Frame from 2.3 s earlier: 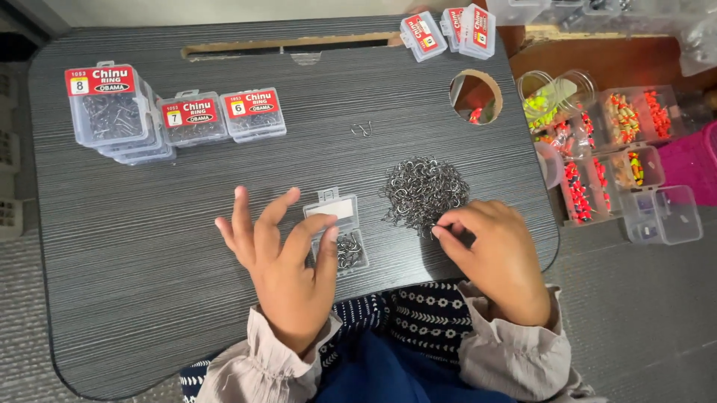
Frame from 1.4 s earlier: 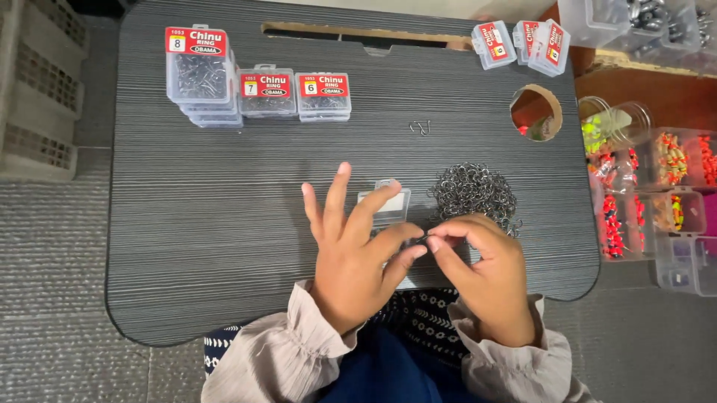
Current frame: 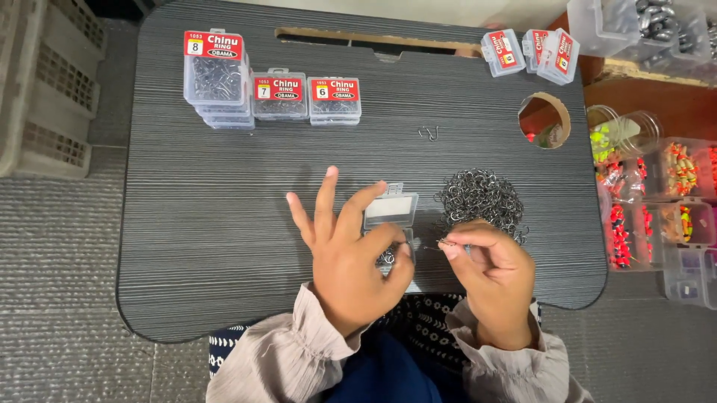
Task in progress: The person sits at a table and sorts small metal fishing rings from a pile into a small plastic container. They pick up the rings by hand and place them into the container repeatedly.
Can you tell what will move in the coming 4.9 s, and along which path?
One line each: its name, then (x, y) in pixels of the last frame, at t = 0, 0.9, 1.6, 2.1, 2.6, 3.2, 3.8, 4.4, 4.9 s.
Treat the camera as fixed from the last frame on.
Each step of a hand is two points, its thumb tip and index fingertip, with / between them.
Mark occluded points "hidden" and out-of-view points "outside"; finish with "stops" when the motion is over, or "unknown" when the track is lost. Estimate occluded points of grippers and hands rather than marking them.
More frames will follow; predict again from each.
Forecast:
small tangle of metal hooks: (441, 242) (448, 240) (423, 253) hidden hidden hidden hidden hidden hidden
small tangle of metal hooks: hidden hidden hidden hidden (438, 227) (435, 231) (434, 238) (420, 249) (387, 225)
left hand: (401, 246)/(399, 250) (402, 247)/(395, 253) (422, 254)/(416, 251) (392, 256)/(391, 256) (389, 262)/(390, 258) (397, 253)/(399, 247) (418, 248)/(415, 236) (419, 252)/(414, 248) (383, 228)/(385, 232)
right hand: (446, 248)/(450, 241) (455, 241)/(453, 239) (430, 255)/(428, 248) (482, 222)/(479, 217) (439, 236)/(446, 230) (439, 234)/(442, 229) (444, 240)/(441, 238) (426, 250)/(425, 245) (422, 255)/(417, 251)

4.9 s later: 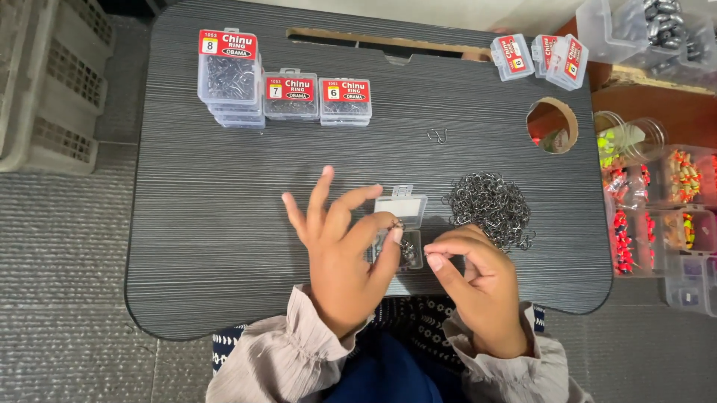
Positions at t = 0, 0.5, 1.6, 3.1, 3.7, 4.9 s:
small tangle of metal hooks: (398, 225) (396, 224) (402, 224) (424, 245) (423, 238) hidden
left hand: (393, 228)/(395, 232) (390, 228)/(394, 232) (397, 228)/(397, 231) (418, 241)/(416, 245) (411, 239)/(415, 243) (403, 235)/(413, 230)
right hand: (430, 255)/(426, 251) (490, 240)/(485, 235) (430, 251)/(426, 242) (430, 250)/(428, 238) (439, 236)/(438, 233) (424, 248)/(426, 247)

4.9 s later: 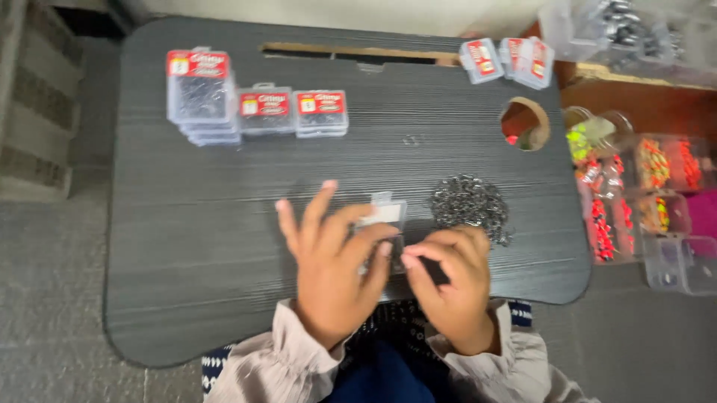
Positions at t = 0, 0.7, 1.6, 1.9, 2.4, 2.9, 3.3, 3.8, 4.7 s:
small metal fishing hook: hidden hidden (464, 209) (419, 243) hidden hidden hidden hidden hidden
small metal fishing hook: hidden hidden hidden hidden hidden (441, 228) (411, 250) hidden hidden
left hand: (385, 241)/(393, 235) (362, 236)/(373, 228) (371, 238)/(384, 232) (413, 256)/(409, 238) (392, 242)/(396, 232) (387, 236)/(392, 229) (411, 253)/(405, 247) (388, 255)/(391, 251) (355, 242)/(366, 234)
right hand: (407, 253)/(409, 251) (477, 214)/(475, 203) (470, 216)/(468, 212) (430, 246)/(428, 242) (449, 229)/(445, 222) (450, 233)/(446, 226) (420, 253)/(415, 249) (435, 249)/(431, 246) (406, 260)/(402, 249)

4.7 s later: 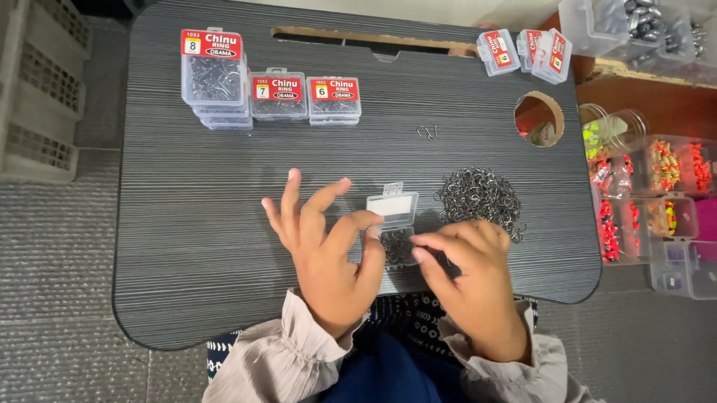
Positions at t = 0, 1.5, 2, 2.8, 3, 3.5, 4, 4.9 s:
left hand: (367, 233)/(379, 225) (368, 233)/(380, 225) (367, 231)/(381, 223) (367, 232)/(379, 224) (367, 232)/(380, 227) (369, 232)/(381, 225) (369, 233)/(381, 226) (410, 239)/(417, 231)
right hand: (417, 253)/(413, 242) (466, 239)/(462, 230) (447, 244)/(443, 230) (421, 257)/(419, 245) (471, 236)/(462, 220) (452, 239)/(449, 223) (425, 235)/(434, 218) (456, 232)/(452, 242)

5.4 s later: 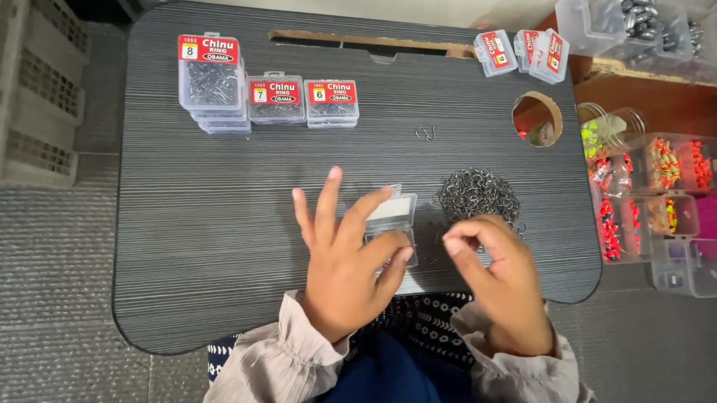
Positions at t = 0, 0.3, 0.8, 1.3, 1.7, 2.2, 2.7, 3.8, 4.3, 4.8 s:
small tangle of metal hooks: hidden hidden hidden hidden hidden hidden hidden (432, 239) (419, 249) (420, 252)
left hand: (406, 245)/(403, 251) (392, 246)/(392, 248) (356, 239)/(376, 225) (357, 239)/(376, 221) (356, 238)/(375, 222) (358, 239)/(377, 222) (358, 237)/(378, 224) (360, 236)/(378, 223) (381, 240)/(392, 220) (412, 244)/(406, 250)
right hand: (451, 241)/(445, 238) (462, 260)/(458, 257) (441, 265)/(440, 251) (439, 255)/(439, 249) (444, 232)/(442, 223) (449, 243)/(450, 231) (430, 222)/(434, 221) (437, 243)/(435, 241) (425, 251)/(422, 249) (431, 252)/(425, 252)

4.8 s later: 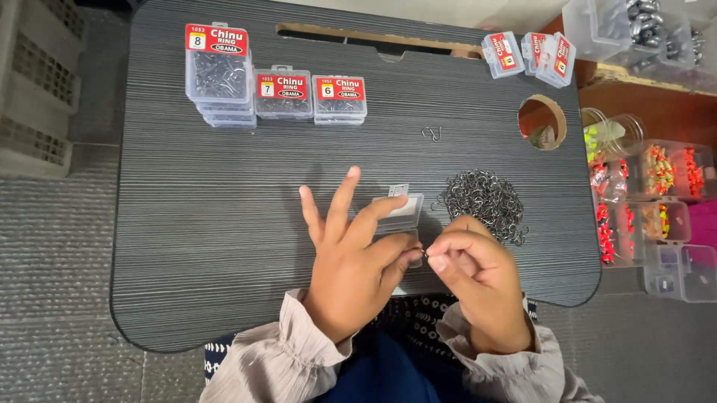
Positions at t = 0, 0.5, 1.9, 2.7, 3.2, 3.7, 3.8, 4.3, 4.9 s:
left hand: (417, 245)/(411, 250) (409, 240)/(412, 253) (431, 269)/(428, 261) (461, 275)/(450, 251) (431, 247)/(456, 234) (432, 254)/(444, 245) (455, 259)/(447, 250) (436, 247)/(438, 257) (437, 248)/(429, 252)
right hand: (436, 253)/(430, 253) (442, 245)/(436, 239) (498, 249)/(489, 230) (498, 248)/(483, 238) (485, 248)/(476, 239) (449, 252)/(454, 251) (454, 251)/(457, 251) (456, 254)/(456, 249) (442, 254)/(443, 251)

